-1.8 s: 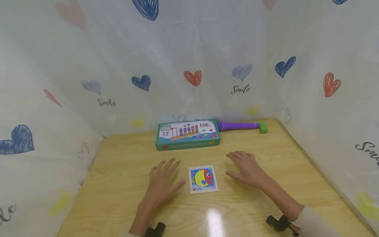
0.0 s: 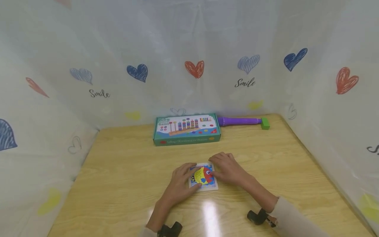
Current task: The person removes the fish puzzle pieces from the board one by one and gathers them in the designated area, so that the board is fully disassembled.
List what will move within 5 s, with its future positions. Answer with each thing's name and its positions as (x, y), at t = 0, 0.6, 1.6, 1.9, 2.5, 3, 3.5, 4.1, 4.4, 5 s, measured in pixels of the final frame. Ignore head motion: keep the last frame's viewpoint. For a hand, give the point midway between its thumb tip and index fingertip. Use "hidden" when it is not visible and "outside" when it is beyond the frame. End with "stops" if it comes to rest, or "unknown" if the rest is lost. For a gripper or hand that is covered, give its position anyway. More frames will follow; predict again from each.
blue and red corner puzzle piece: (209, 168) (209, 168) (209, 168) (209, 168) (209, 168) (209, 168) (209, 168) (209, 166) (210, 165) (219, 162)
left hand: (199, 177) (204, 183) stops
right hand: (208, 168) (206, 170) (205, 170) (206, 171) (205, 170) (206, 172) (207, 171) (207, 168) (210, 165) (218, 163)

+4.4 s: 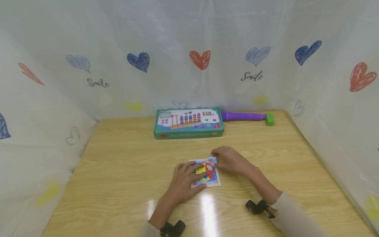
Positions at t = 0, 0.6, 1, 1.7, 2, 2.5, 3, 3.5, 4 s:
blue and red corner puzzle piece: (212, 161) (222, 158) (230, 157) (242, 156) (245, 156) (247, 156) stops
right hand: (212, 161) (221, 159) (230, 157) (243, 157) (246, 157) (249, 157) stops

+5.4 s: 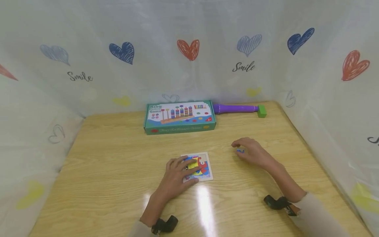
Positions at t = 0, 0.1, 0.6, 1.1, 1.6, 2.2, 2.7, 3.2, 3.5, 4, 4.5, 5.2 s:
yellow, red and blue edge puzzle piece: (196, 159) (196, 159) (196, 159) (196, 159) (196, 159) (195, 159) (195, 158) (201, 153) (207, 151) (215, 150) (222, 150) (228, 150)
right hand: (234, 150) (230, 150) (210, 155) (201, 158) (198, 159) (197, 160) (198, 158) (204, 153) (210, 152) (219, 151) (226, 151) (232, 152)

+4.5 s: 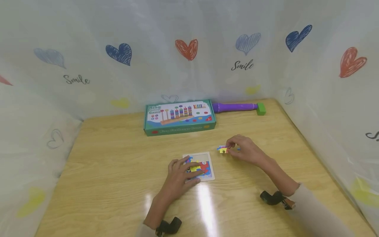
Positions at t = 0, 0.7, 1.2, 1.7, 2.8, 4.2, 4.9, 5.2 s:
yellow, red and blue edge puzzle piece: (223, 149) (230, 149) (229, 151) stops
right hand: (227, 150) (233, 150) (233, 152) (235, 154) (228, 154) (196, 160) (191, 162) (190, 162)

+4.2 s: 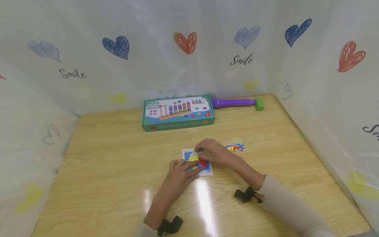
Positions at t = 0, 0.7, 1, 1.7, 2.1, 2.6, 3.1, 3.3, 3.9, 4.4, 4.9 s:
blue and yellow corner puzzle piece: (188, 155) (188, 155) (188, 155) (188, 155) (188, 155) (190, 152) (199, 149) (203, 149) (212, 148) (218, 149) (219, 150)
right hand: (195, 155) (190, 157) (189, 157) (189, 158) (189, 158) (191, 153) (200, 152) (204, 151) (213, 151) (219, 151) (221, 152)

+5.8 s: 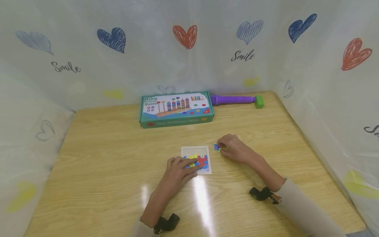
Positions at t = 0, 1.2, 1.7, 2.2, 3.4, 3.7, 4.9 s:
right hand: (219, 150) (204, 160) (202, 161) (203, 160) (202, 156) stops

